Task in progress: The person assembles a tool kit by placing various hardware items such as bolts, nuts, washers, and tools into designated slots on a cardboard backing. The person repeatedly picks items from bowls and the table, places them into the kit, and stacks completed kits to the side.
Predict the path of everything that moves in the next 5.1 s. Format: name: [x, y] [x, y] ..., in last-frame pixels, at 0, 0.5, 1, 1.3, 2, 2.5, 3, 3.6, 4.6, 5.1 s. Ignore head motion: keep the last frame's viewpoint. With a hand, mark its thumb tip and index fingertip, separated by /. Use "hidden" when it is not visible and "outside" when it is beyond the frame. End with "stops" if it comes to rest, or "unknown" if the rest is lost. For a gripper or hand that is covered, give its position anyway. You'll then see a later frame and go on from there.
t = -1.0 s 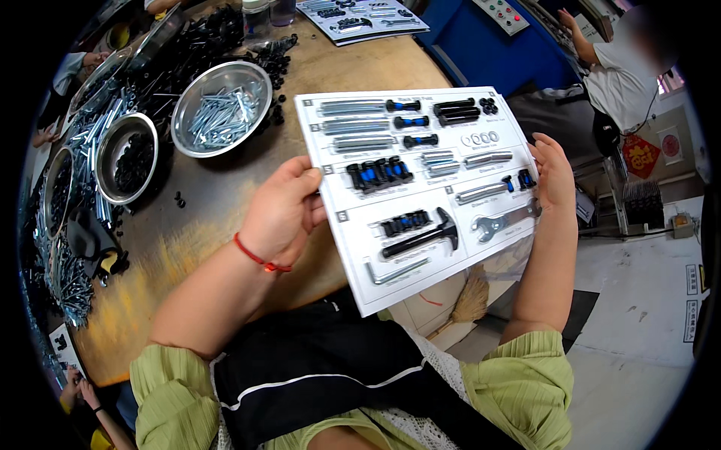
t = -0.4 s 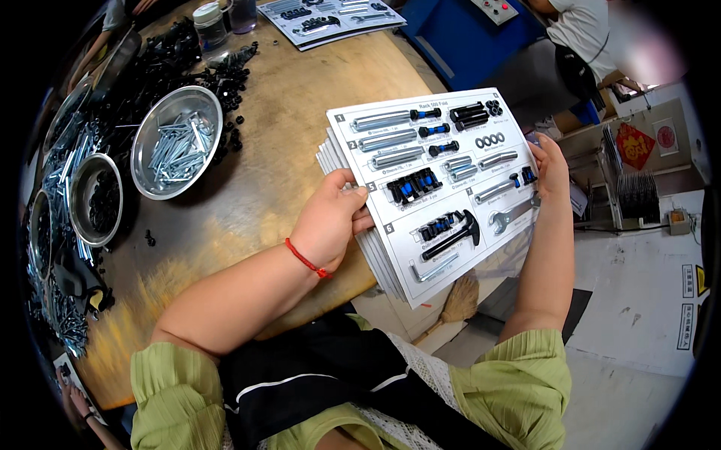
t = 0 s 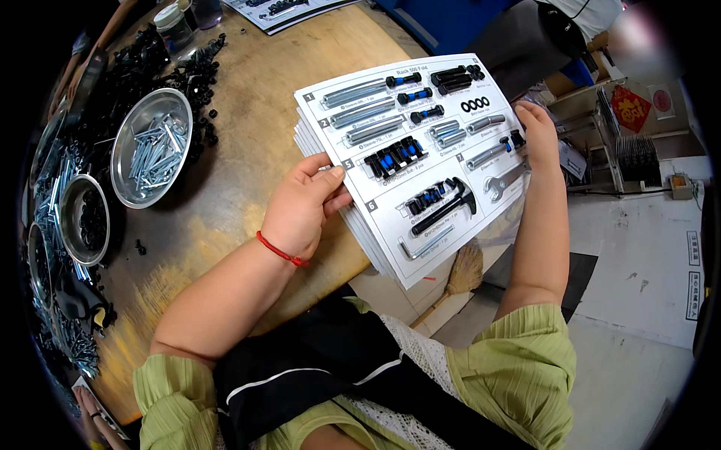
white kit card with hammer and full hardware set: [415, 157] [416, 157] [460, 131] stops
white kit card with wrench, partly filled: [99, 407] [99, 407] [99, 407] [99, 407] [99, 407] [138, 426] [144, 406] [148, 409] [183, 364] [207, 312]
left hand: [339, 168]/[347, 156] [342, 173]/[348, 158] [232, 221]/[238, 215] [215, 294]/[223, 287] [184, 408]/[176, 396] outside [133, 449]/[134, 446] outside [162, 429]/[170, 430] [168, 400]/[173, 403]
right hand: [518, 107]/[515, 102] [467, 191]/[463, 183] [480, 243]/[479, 236] [323, 354]/[319, 342] [235, 394]/[235, 389] [189, 391]/[190, 387] [180, 388]/[181, 387] [180, 387]/[182, 386] [199, 351]/[189, 330] [225, 294]/[224, 271]

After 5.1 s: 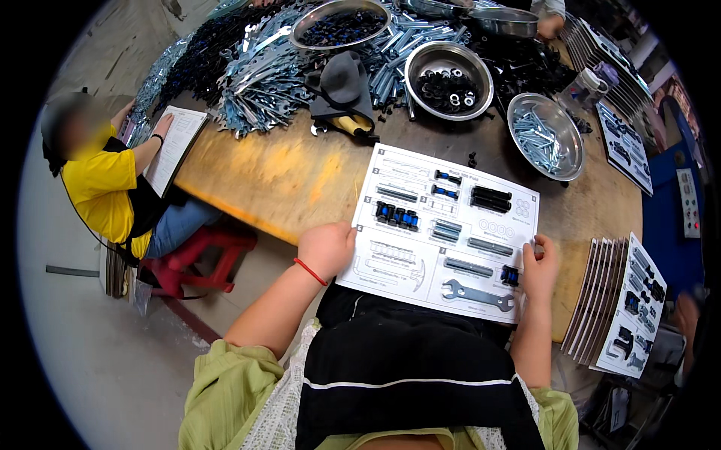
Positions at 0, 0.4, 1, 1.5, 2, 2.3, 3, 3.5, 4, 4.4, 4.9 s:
long silver metal rod: hidden hidden hidden hidden hidden hidden [420, 155] [415, 172] stops
steel bowl of black and blue bolts: [340, 26] [340, 26] [340, 26] [340, 26] [340, 26] [340, 26] [340, 26] [340, 26] [340, 26] [340, 26] [323, 39]
left hand: [351, 231]/[340, 238] [364, 210]/[353, 213] [364, 75]/[353, 80] [397, 161]/[394, 157] [391, 109]/[382, 104] [376, 83]/[363, 81] [408, 149]/[408, 142] [383, 133]/[380, 123] [348, 134]/[362, 120] [337, 138]/[347, 131] [330, 131]/[338, 125]
right hand: [523, 246]/[533, 235] [547, 242]/[547, 242] [557, 231]/[556, 239] [553, 227]/[552, 235] [556, 230]/[555, 237] [555, 228]/[555, 234] [557, 225]/[557, 229] [551, 233]/[551, 237] [553, 224]/[544, 235] [451, 90]/[455, 95] [334, 30]/[345, 23]

